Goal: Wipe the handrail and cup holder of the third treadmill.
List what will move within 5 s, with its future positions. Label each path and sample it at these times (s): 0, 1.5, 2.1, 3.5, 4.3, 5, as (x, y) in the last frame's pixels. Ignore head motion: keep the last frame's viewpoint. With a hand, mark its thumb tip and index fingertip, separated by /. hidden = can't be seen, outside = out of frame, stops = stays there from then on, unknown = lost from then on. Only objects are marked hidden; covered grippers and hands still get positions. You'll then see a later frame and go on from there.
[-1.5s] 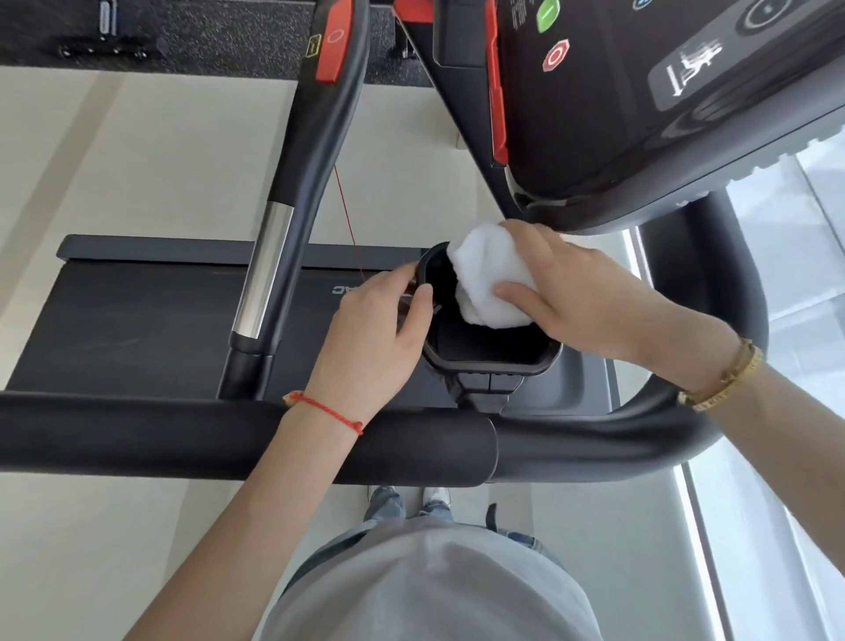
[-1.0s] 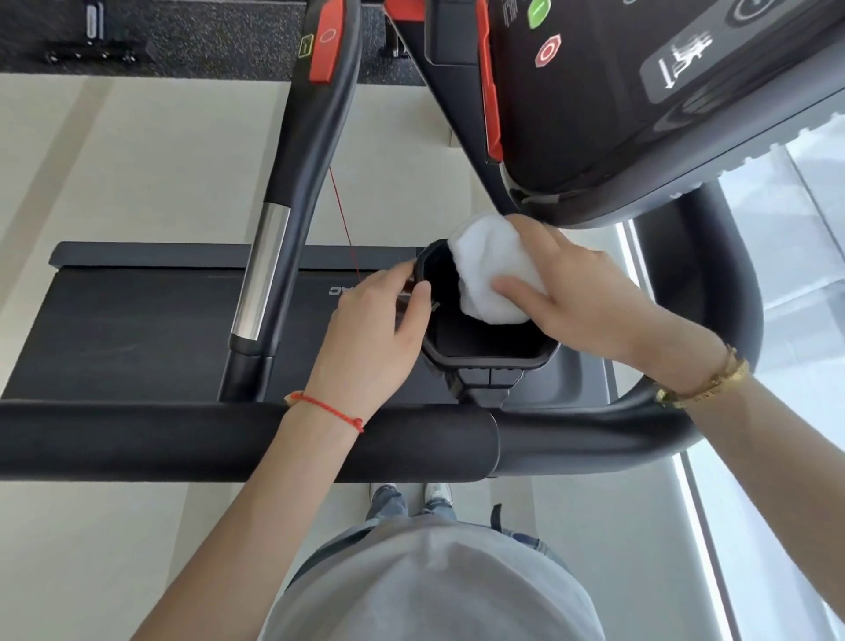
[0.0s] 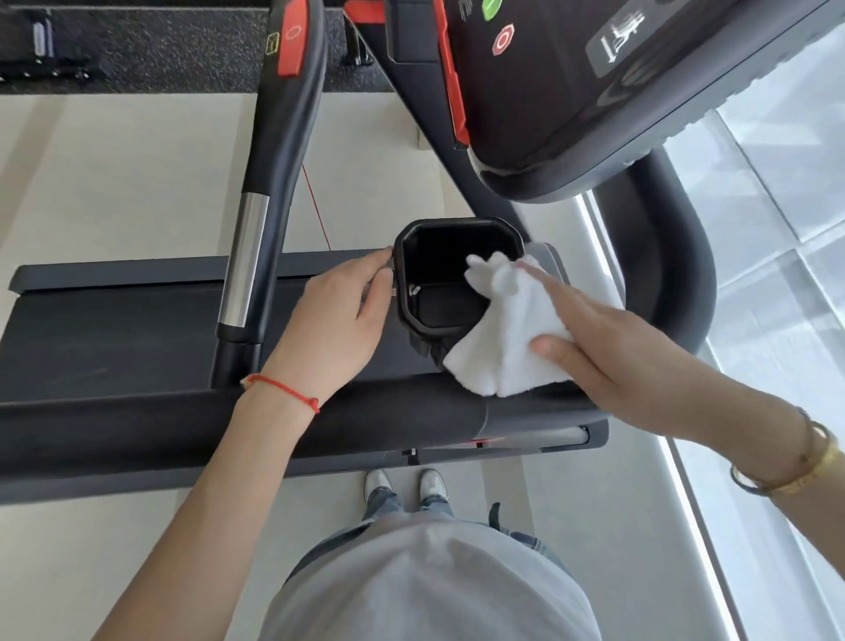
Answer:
white cleaning cloth: (510, 330) (426, 330) (481, 277) (464, 270) (481, 268) (490, 265)
left hand: (383, 268)/(402, 239) (369, 286)/(374, 267) (405, 275)/(393, 230) (411, 272)/(413, 234) stops
right hand: (522, 330)/(507, 274) (412, 340)/(449, 325) (485, 262)/(516, 249) (464, 250)/(466, 209) (486, 261)/(517, 234) (487, 241)/(511, 253)

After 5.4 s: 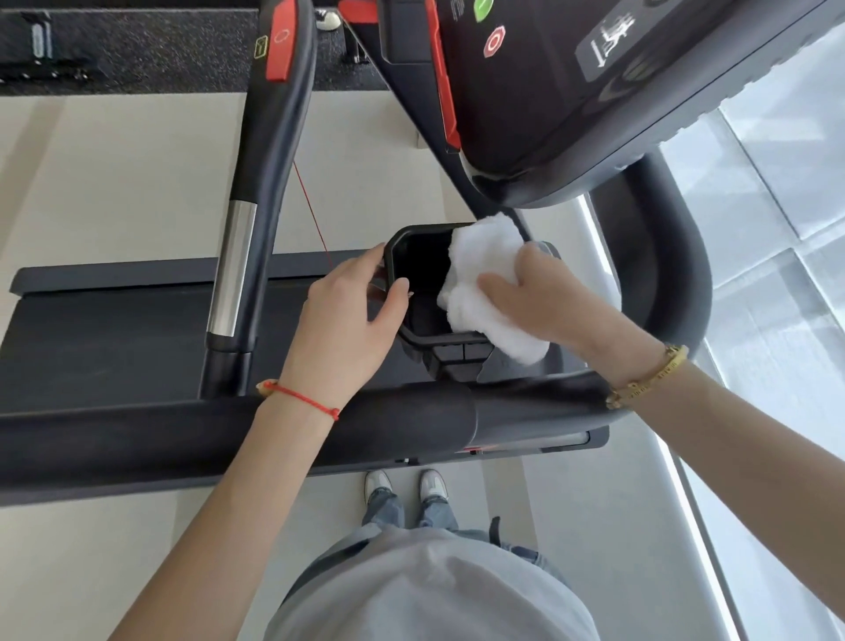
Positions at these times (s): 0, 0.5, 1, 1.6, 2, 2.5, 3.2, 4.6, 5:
white cleaning cloth: (486, 280) (450, 270) (431, 274) (431, 276) (474, 278) (485, 286) (446, 334) (208, 432) (29, 442)
left hand: (402, 277)/(403, 245) (401, 277)/(402, 243) (403, 284)/(395, 246) (402, 284)/(390, 241) (401, 282)/(404, 245) (401, 282)/(404, 244) (372, 306)/(377, 263) (54, 405)/(86, 404) outside
right hand: (482, 270)/(501, 278) (449, 245)/(458, 211) (427, 241)/(421, 224) (420, 245)/(431, 220) (478, 268)/(511, 264) (478, 280)/(509, 286) (410, 321)/(449, 324) (165, 434)/(206, 379) outside/(38, 402)

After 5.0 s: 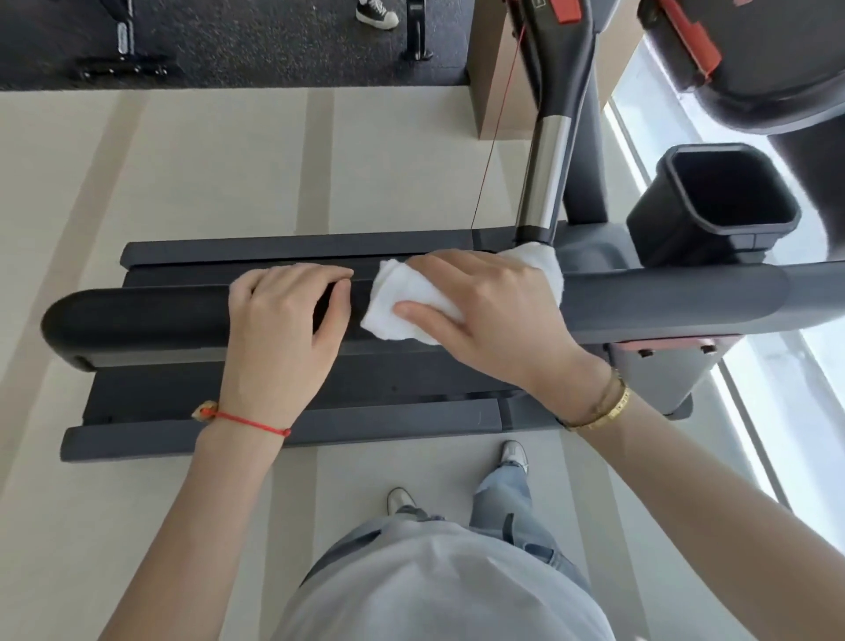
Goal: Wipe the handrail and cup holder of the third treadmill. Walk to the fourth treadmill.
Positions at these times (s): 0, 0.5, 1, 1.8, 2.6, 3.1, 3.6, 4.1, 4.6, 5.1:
white cleaning cloth: (436, 299) (422, 290) (316, 303) outside outside outside outside outside outside outside
left hand: (338, 284)/(347, 280) (280, 280)/(294, 278) (203, 284)/(222, 282) outside outside outside outside outside outside outside
right hand: (406, 295)/(423, 274) (396, 272)/(418, 273) (283, 318)/(290, 276) outside outside outside outside outside outside outside

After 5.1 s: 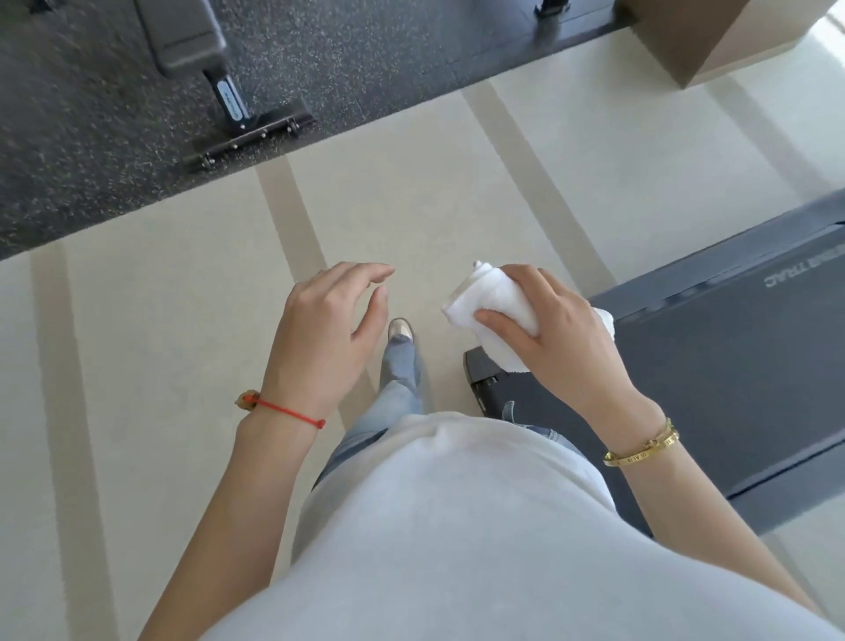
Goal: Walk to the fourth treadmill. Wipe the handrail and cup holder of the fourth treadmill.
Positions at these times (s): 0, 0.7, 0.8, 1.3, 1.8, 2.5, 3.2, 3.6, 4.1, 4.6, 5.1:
white cleaning cloth: (502, 312) (559, 88) (583, 67) outside outside outside outside outside outside outside outside
left hand: (376, 291)/(388, 276) (492, 11)/(508, 11) outside outside outside outside outside outside outside outside outside
right hand: (486, 309)/(500, 283) (548, 70)/(572, 74) (575, 49)/(597, 54) outside outside outside outside outside outside outside outside

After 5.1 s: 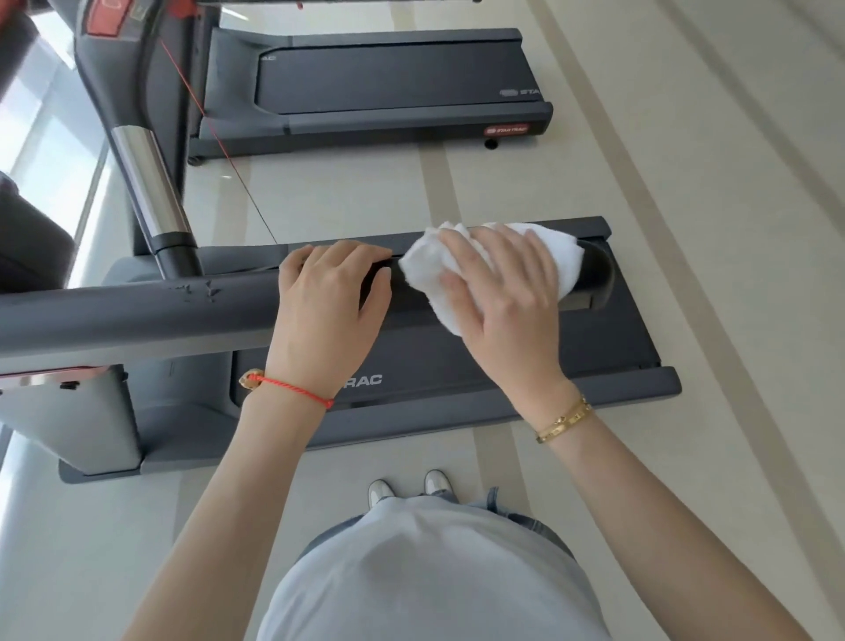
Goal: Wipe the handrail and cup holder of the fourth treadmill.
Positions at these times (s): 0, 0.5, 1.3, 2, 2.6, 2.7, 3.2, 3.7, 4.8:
white cleaning cloth: (475, 270) (575, 248) (506, 259) (257, 281) (100, 301) (83, 299) (89, 291) (89, 289) (41, 297)
left hand: (374, 270)/(384, 265) (427, 267)/(426, 258) (411, 270)/(414, 255) (126, 288)/(139, 269) outside outside outside outside outside
right hand: (459, 264)/(452, 234) (587, 228)/(570, 222) (498, 239)/(488, 226) (229, 271)/(231, 242) (66, 295)/(79, 260) (37, 287)/(60, 253) (51, 257)/(84, 252) (48, 256)/(85, 254) (4, 278)/(33, 258)

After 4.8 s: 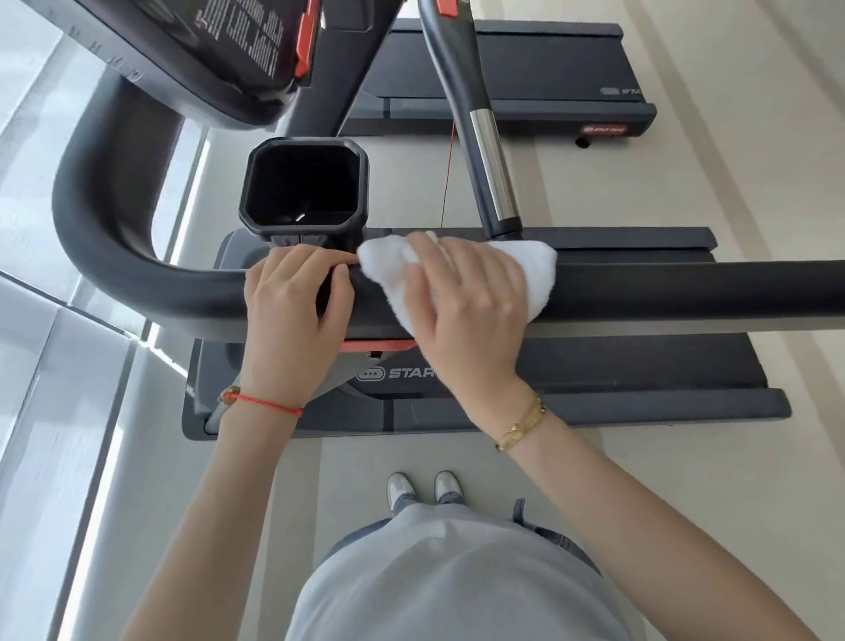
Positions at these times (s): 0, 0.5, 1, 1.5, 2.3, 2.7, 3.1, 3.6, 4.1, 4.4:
white cleaning cloth: (438, 275) (421, 278) (447, 278) (541, 277) (714, 277) (673, 274) (841, 273) outside outside outside
left hand: (332, 266)/(348, 270) (333, 267)/(344, 283) (333, 267)/(352, 267) (447, 268)/(459, 264) (617, 260)/(604, 271) (605, 263)/(603, 291) (714, 261)/(696, 272) outside/(820, 266) stops
right hand: (426, 255)/(424, 237) (407, 258)/(406, 238) (434, 248)/(435, 247) (539, 251)/(529, 237) (722, 251)/(687, 250) (681, 246)/(659, 254) outside/(822, 241) outside outside outside

